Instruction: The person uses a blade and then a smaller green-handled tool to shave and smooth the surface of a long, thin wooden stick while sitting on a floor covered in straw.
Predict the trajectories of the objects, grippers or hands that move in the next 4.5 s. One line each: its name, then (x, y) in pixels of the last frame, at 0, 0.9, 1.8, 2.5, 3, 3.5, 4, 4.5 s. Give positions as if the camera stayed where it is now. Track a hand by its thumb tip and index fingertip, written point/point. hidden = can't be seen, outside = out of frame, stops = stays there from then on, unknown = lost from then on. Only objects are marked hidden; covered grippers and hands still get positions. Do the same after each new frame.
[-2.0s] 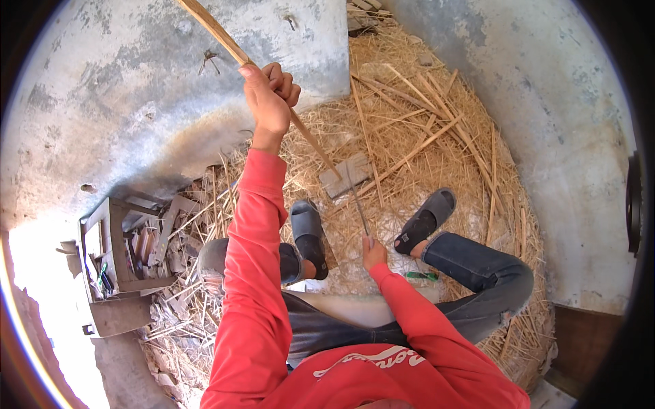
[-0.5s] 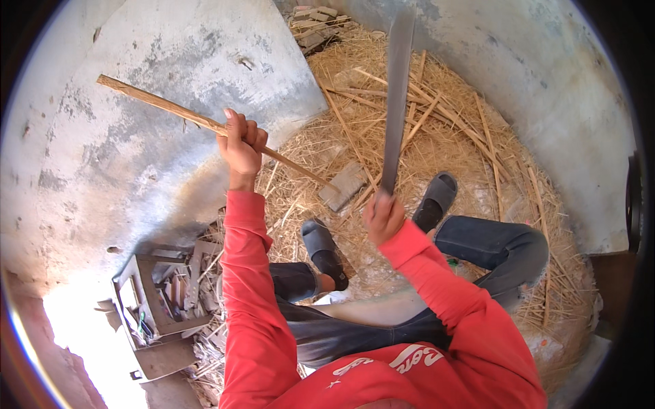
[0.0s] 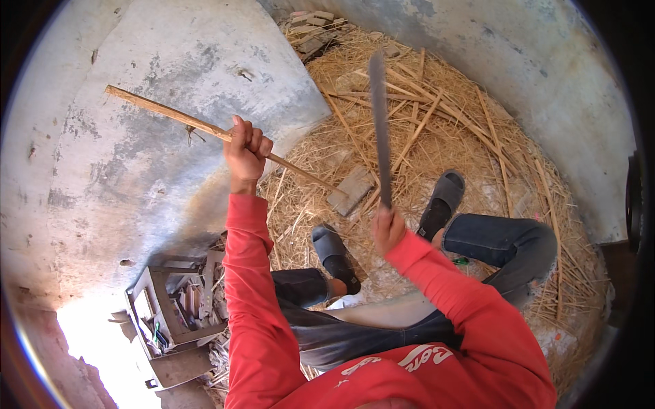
long wooden stick: (229, 137) (230, 134) (226, 150) (230, 148) (230, 144) (238, 139) (234, 141) (226, 180)
machete with a brown handle: (382, 148) (353, 161) (366, 213) (368, 220) (363, 167) (355, 192) (360, 221) (368, 205)
left hand: (232, 116)/(239, 145) (232, 111)/(238, 139) (223, 124)/(229, 150) (228, 122)/(234, 150) (230, 120)/(237, 147) (242, 113)/(246, 139) (235, 116)/(239, 143) (208, 153)/(216, 176)
right hand: (378, 210)/(378, 221) (372, 218)/(372, 226) (380, 241)/(387, 246) (385, 245)/(392, 251) (382, 212)/(381, 227) (376, 233)/(378, 246) (372, 247)/(377, 257) (365, 312)/(364, 301)

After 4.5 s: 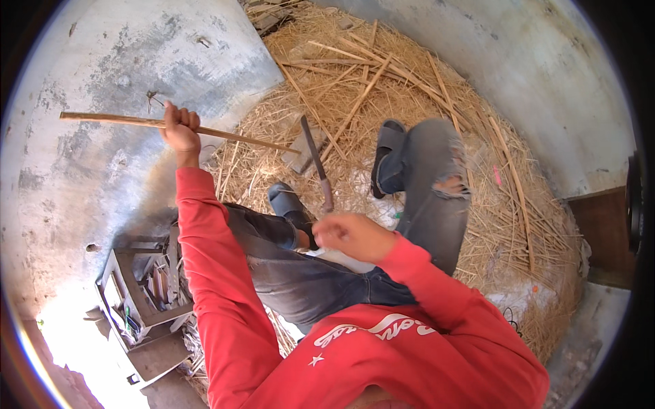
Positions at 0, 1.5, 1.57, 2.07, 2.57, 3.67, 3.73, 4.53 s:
long wooden stick: (182, 127) (192, 128) (192, 128) (192, 129) (181, 126) (173, 118) (170, 123) (189, 98)
machete with a brown handle: (316, 162) (316, 162) (316, 162) (316, 162) (316, 162) (321, 144) (309, 143) (293, 65)
left hand: (166, 102)/(173, 124) (163, 103)/(171, 126) (163, 104)/(171, 126) (164, 105)/(171, 128) (170, 101)/(178, 124) (158, 103)/(175, 119) (157, 102)/(176, 117) (182, 77)/(203, 93)
right hand: (322, 244)/(320, 236) (432, 210)/(435, 206) (430, 210)/(433, 206) (425, 199)/(427, 185) (460, 78)/(462, 68) (335, 173)/(342, 171) (334, 158)/(340, 159) (319, 133)/(320, 141)

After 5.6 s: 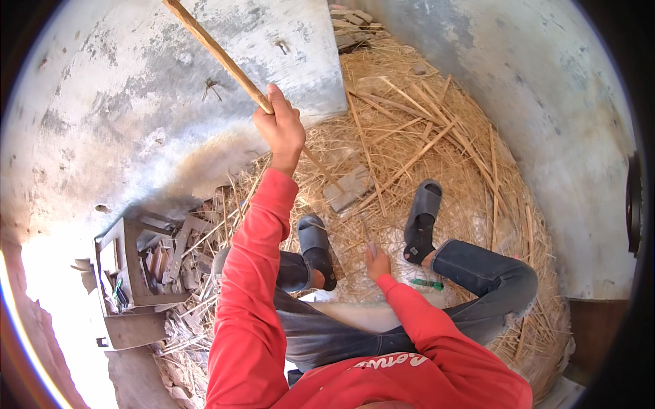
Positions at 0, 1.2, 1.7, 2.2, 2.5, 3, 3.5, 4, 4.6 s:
long wooden stick: (266, 106) (251, 116) (272, 104) (287, 105) (294, 100) (269, 109) (225, 141) (204, 170) (215, 169)
machete with a brown handle: (365, 227) (362, 219) (408, 121) (385, 157) (364, 217) (362, 221) (365, 216) (365, 213) (363, 224)
left hand: (272, 86)/(281, 112) (257, 93)/(263, 121) (281, 84)/(286, 113) (297, 86)/(303, 115) (304, 87)/(310, 115) (275, 90)/(284, 116) (228, 119)/(239, 141) (204, 149)/(216, 169) (213, 144)/(223, 167)
right hand: (369, 247)/(372, 250) (366, 250)/(370, 255) (386, 192)/(376, 199) (380, 212)/(378, 219) (371, 241)/(375, 244) (370, 249)/(374, 253) (372, 249)/(377, 255) (370, 250)/(375, 254) (368, 253)/(374, 256)

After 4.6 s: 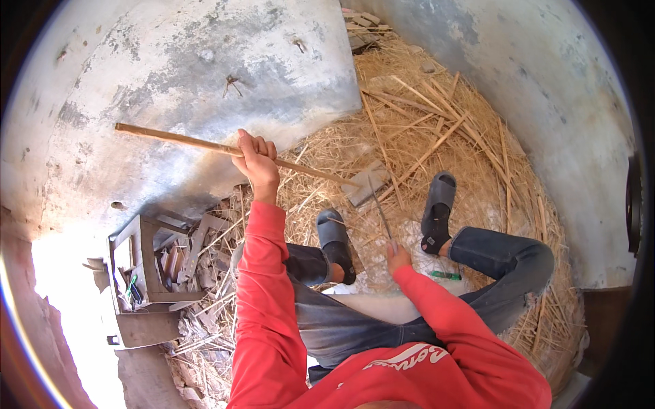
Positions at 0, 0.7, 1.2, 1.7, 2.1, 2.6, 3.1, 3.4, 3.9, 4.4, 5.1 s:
long wooden stick: (242, 153) (298, 88) (301, 83) (297, 83) (305, 82) (280, 90) (280, 91) (285, 91) (278, 102) (251, 142) (217, 227)
machete with a brown handle: (382, 217) (380, 206) (375, 206) (383, 206) (442, 117) (402, 145) (378, 186) (371, 182) (375, 199) (378, 213) (388, 215)
left hand: (240, 130)/(249, 152) (313, 71)/(306, 95) (311, 65)/(307, 90) (310, 65)/(305, 88) (316, 64)/(309, 88) (288, 71)/(286, 93) (290, 71)/(287, 94) (298, 72)/(293, 95) (288, 78)/(285, 102) (250, 119)/(257, 142) (194, 236)/(196, 230)
right hand: (388, 244)/(393, 247) (388, 227)/(390, 242) (391, 222)/(387, 237) (396, 213)/(391, 232) (399, 192)/(395, 197) (394, 199)/(388, 216) (384, 222)/(384, 232) (382, 223)/(384, 234) (384, 233)/(386, 243) (388, 239)/(393, 252) (397, 243)/(406, 244)

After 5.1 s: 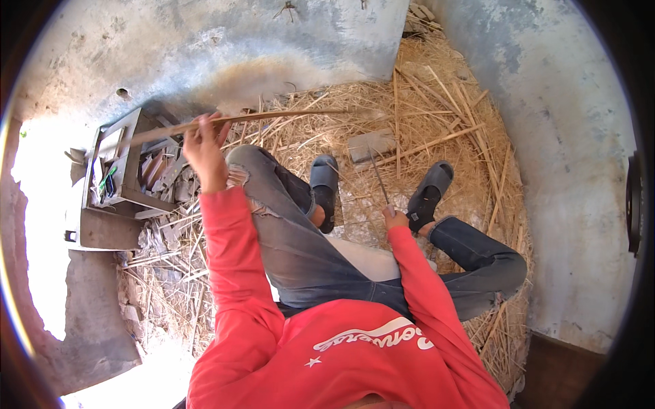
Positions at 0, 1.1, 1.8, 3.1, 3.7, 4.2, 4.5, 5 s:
long wooden stick: (230, 120) (234, 105) hidden hidden hidden hidden hidden hidden
machete with a brown handle: (381, 184) (378, 181) (373, 200) stops
thin wooden strip: hidden hidden hidden (237, 154) (244, 112) (250, 110) (249, 92) (261, 68)
green utility knife: (424, 251) (424, 251) (424, 251) (424, 251) (424, 251) (424, 251) (419, 249) (456, 244)
left hand: (205, 120)/(208, 117) (184, 205)/(191, 196) (263, 217)/(257, 211) (223, 215)/(227, 219) (230, 190)/(234, 194) (234, 192)/(237, 196) (238, 180)/(240, 179) (244, 167)/(247, 162)
right hand: (383, 209)/(390, 215) (379, 218)/(391, 216) (387, 204)/(392, 201) (423, 250)/(428, 249) (430, 259)/(437, 261) (431, 267)/(436, 258) (417, 268)/(420, 259) (442, 257)/(451, 256)

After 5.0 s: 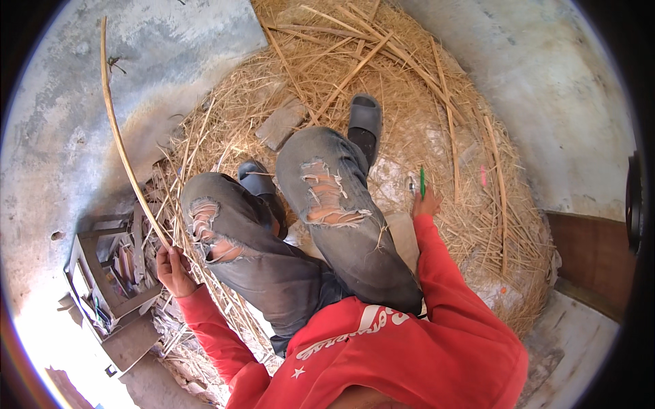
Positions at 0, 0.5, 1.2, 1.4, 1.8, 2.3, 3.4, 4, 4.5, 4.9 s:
thin wooden strip: (120, 151) (131, 165) (191, 103) (199, 105) (217, 112) (217, 126) (146, 156) (98, 137) (168, 121) (195, 101)
green utility knife: (422, 182) (451, 143) (193, 12) (211, 81) (231, 113) (233, 100) outside (167, 78) (202, 110) (220, 174)
left hand: (170, 249)/(171, 242) (171, 256)/(170, 242) (194, 134)/(206, 134) (204, 131)/(220, 125) (212, 131)/(231, 140) (215, 143)/(231, 155) (165, 222)/(184, 224) (71, 257)/(30, 251) (193, 221)/(211, 200) (219, 195)/(217, 176)
right hand: (417, 191)/(426, 186) (445, 159)/(451, 152) (205, 35)/(222, 30) (211, 96)/(238, 84) (232, 124)/(268, 114) (235, 115)/(264, 104) outside/(259, 9) (199, 63)/(181, 55) (207, 129)/(234, 97) (223, 186)/(255, 154)

